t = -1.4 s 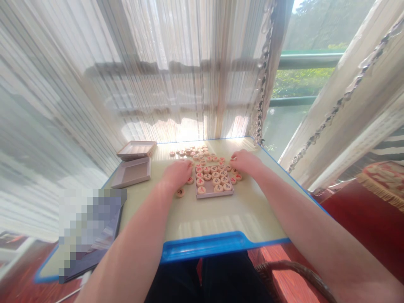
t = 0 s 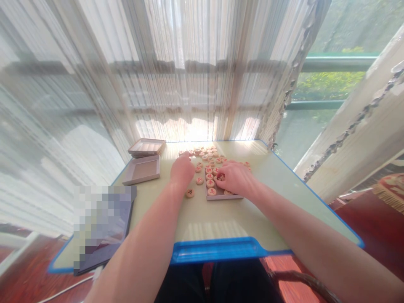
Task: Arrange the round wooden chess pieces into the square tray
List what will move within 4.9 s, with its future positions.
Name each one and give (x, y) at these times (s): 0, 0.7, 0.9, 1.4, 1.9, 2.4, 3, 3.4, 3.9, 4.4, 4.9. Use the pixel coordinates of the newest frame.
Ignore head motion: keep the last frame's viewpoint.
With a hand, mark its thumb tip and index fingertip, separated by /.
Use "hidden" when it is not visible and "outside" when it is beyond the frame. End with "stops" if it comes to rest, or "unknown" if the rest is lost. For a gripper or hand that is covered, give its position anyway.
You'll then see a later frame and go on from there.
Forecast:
round wooden chess piece: (222, 177) (220, 174) (225, 170) (250, 156) hidden hidden hidden hidden hidden hidden hidden
round wooden chess piece: hidden hidden hidden (249, 169) (249, 169) (248, 167) (249, 168) (235, 167) (223, 178) stops
left hand: (187, 165)/(192, 156) (184, 162)/(188, 158) (181, 160)/(186, 156) (193, 159)/(195, 160) (193, 159)/(195, 159) (192, 163)/(196, 160) (199, 160)/(203, 159) (209, 164)/(212, 165) stops
right hand: (220, 179)/(223, 182) (219, 176)/(223, 180) (222, 168)/(225, 173) (246, 155)/(247, 158) (250, 168)/(248, 167) (254, 171)/(246, 167) (249, 172)/(247, 167) (234, 175)/(231, 169) (221, 185)/(222, 180) (220, 184)/(222, 179) (218, 183)/(220, 179)

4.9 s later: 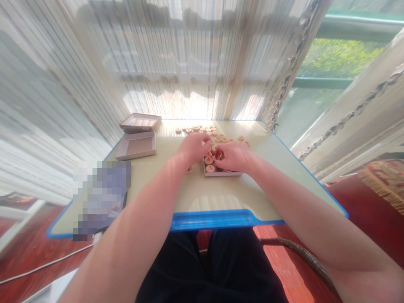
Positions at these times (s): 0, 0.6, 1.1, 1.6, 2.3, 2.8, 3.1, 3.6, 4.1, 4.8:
round wooden chess piece: hidden hidden hidden hidden (243, 148) (243, 148) (241, 146) (243, 145) (224, 154) (222, 154)
right hand: (217, 160)/(219, 157) (217, 158)/(220, 156) (218, 157)/(220, 157) (217, 157)/(220, 157) (243, 143)/(243, 139) (244, 147)/(239, 146) (241, 146)/(238, 146) (240, 144)/(239, 143) (219, 156)/(216, 158) (216, 156)/(217, 159)

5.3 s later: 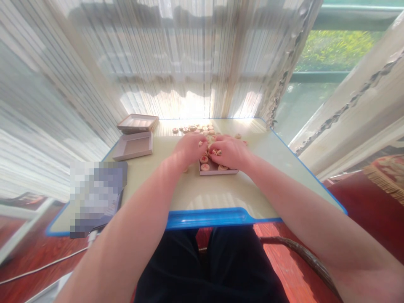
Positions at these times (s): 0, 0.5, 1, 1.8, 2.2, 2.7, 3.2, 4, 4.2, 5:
round wooden chess piece: (218, 152) (218, 153) (218, 152) (246, 141) (246, 141) hidden hidden hidden hidden hidden
round wooden chess piece: (244, 158) (244, 158) (244, 158) (244, 158) (244, 158) (244, 157) (245, 157) (242, 147) (225, 159) (215, 164)
right hand: (213, 153)/(214, 156) (212, 153)/(212, 155) (212, 152)/(212, 154) (249, 146)/(241, 142) (246, 146)/(243, 144) (248, 161)/(242, 156) (249, 163)/(244, 160) (242, 156)/(238, 154) (225, 164)/(222, 162) (215, 169)/(214, 166)

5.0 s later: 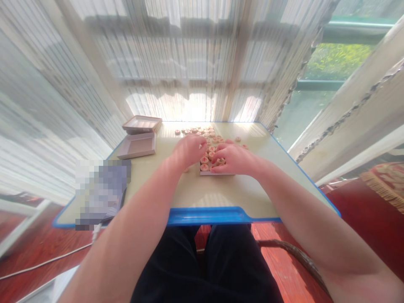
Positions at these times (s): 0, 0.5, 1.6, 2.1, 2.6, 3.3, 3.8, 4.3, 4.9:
round wooden chess piece: (239, 162) (239, 162) (239, 162) (239, 162) (239, 162) (240, 161) (242, 154) (240, 151) (219, 161)
right hand: (215, 169)/(214, 167) (222, 165)/(214, 170) (235, 148)/(230, 147) (239, 167)/(236, 162) (241, 164)/(239, 159) (242, 163)/(242, 161) (240, 162)/(240, 159) (239, 159)/(236, 155) (215, 165)/(215, 166)

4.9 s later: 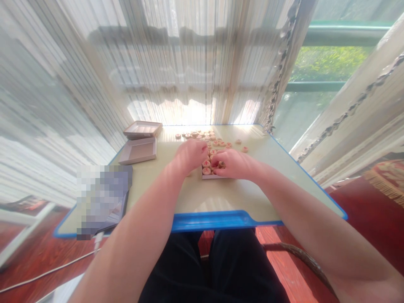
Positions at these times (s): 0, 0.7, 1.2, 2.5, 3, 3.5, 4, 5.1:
left hand: (205, 149)/(204, 155) (206, 149)/(204, 156) (205, 149)/(204, 156) (205, 149)/(204, 156) (206, 149)/(205, 156) (206, 150)/(205, 156) (206, 147)/(205, 154) (201, 140)/(203, 144)
right hand: (217, 169)/(216, 170) (218, 166)/(214, 169) (218, 161)/(218, 161) (215, 164)/(220, 168) (218, 165)/(222, 169) (218, 165)/(221, 168) (228, 141)/(225, 139) (236, 139)/(229, 142)

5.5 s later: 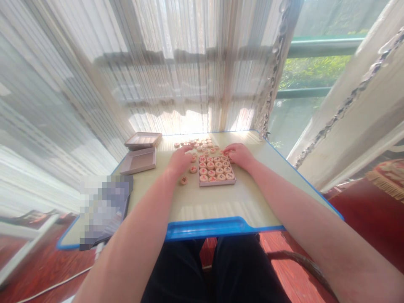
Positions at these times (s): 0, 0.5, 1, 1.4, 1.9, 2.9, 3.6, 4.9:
round wooden chess piece: (227, 154) (231, 153) (232, 152) (231, 153) (219, 166) (218, 167) (218, 167) hidden
left hand: (190, 153)/(194, 150) (189, 159)/(197, 152) (190, 159)/(197, 153) (194, 158)/(203, 153) (198, 157)/(205, 155) (203, 159)/(206, 155) (202, 158)/(206, 156) (200, 149)/(201, 157)
right hand: (229, 152)/(223, 153) (231, 153)/(229, 152) (228, 154)/(231, 152) (228, 154)/(229, 152) (212, 171)/(215, 168) (213, 172)/(217, 172) (213, 171)/(215, 171) (218, 147)/(221, 155)

